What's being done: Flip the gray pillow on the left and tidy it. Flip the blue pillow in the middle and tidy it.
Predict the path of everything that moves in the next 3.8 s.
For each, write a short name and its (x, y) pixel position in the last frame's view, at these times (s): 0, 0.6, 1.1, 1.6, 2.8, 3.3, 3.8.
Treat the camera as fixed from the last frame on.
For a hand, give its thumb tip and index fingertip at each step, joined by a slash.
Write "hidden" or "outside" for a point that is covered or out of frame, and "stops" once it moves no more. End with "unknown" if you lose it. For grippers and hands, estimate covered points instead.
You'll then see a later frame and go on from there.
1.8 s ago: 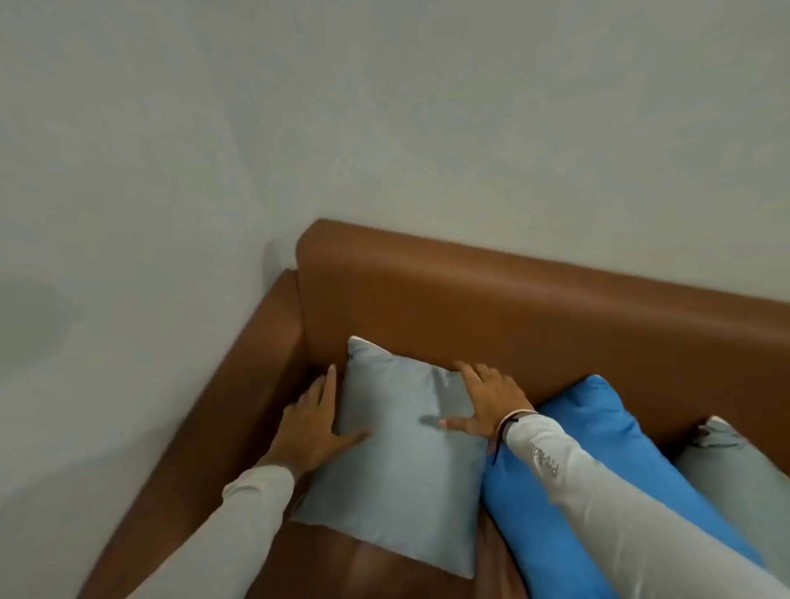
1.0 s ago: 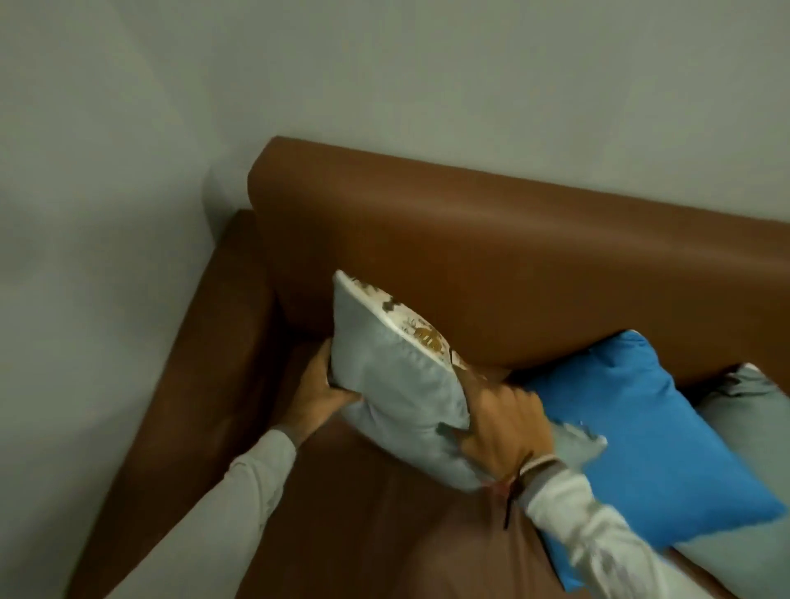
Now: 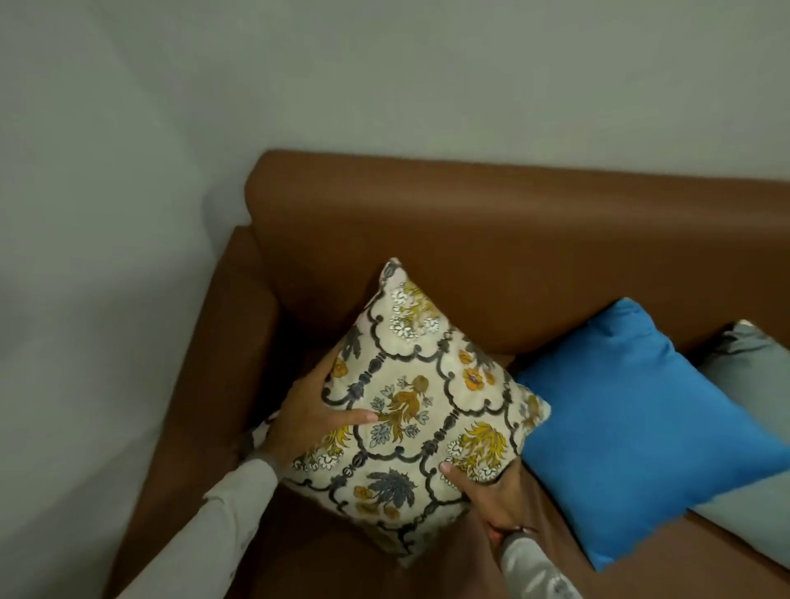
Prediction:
gray-backed floral pillow: (402, 414) (400, 326) (395, 321) (375, 318) stops
blue pillow with fan pattern: (636, 430) (636, 430) (636, 430) (636, 430) (632, 477) (661, 514) (692, 428)
left hand: (379, 423)/(355, 345) (375, 362)/(337, 286) (355, 348)/(330, 292) (414, 350)/(368, 274) (689, 436)/(584, 399) (684, 538)/(621, 454) (710, 454)/(641, 366)
right hand: (439, 474)/(485, 431) (430, 354)/(489, 273) (422, 321)/(456, 251) (513, 351)/(556, 282) outside/(677, 511) (723, 532)/(678, 399) (778, 436)/(752, 364)

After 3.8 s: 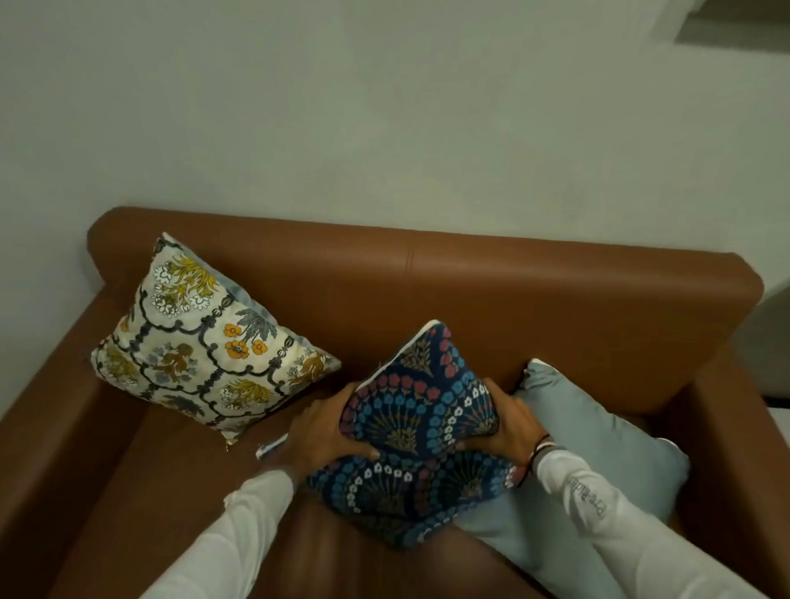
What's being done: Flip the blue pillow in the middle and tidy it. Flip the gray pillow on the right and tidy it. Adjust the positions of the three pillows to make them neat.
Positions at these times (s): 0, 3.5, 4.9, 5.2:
blue pillow with fan pattern: (410, 442) (464, 362) (429, 384) (422, 401)
gray-backed floral pillow: (583, 475) (630, 465) (634, 384) (632, 382)
left hand: (386, 460)/(372, 386) (660, 469)/(610, 386) (453, 344)/(428, 293) (401, 374)/(369, 321)
right hand: (452, 446)/(463, 386) (756, 489)/(720, 408) (601, 401)/(596, 344) (600, 403)/(598, 346)

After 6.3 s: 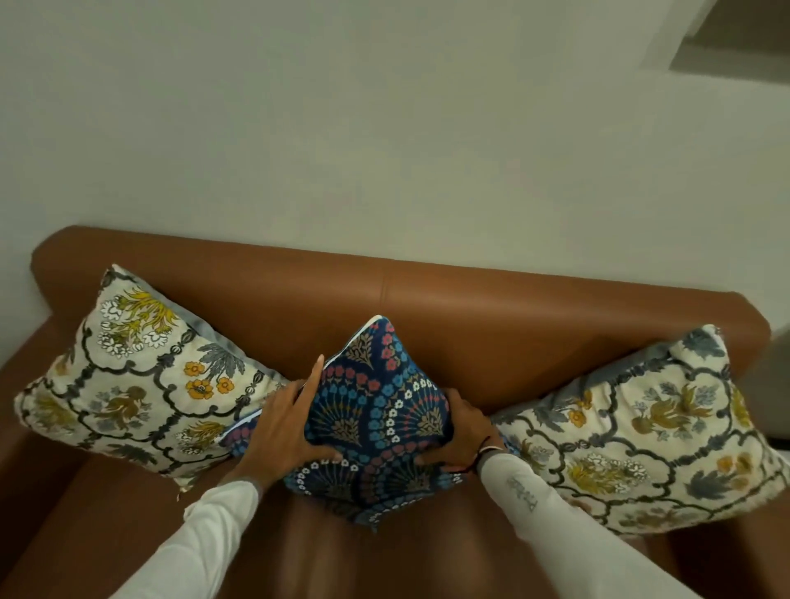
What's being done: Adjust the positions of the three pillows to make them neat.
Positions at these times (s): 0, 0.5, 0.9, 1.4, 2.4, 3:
blue pillow with fan pattern: (370, 426) (394, 424) (401, 414) stops
left hand: (351, 454)/(311, 357) (375, 437)/(342, 348) (378, 425)/(345, 347) (363, 479)/(315, 401) (140, 374)/(113, 304) (149, 358)/(131, 291)
right hand: (415, 464)/(435, 394) (440, 445)/(467, 404) (440, 430)/(486, 375) (480, 460)/(521, 378) (209, 409)/(232, 337) (268, 416)/(294, 348)

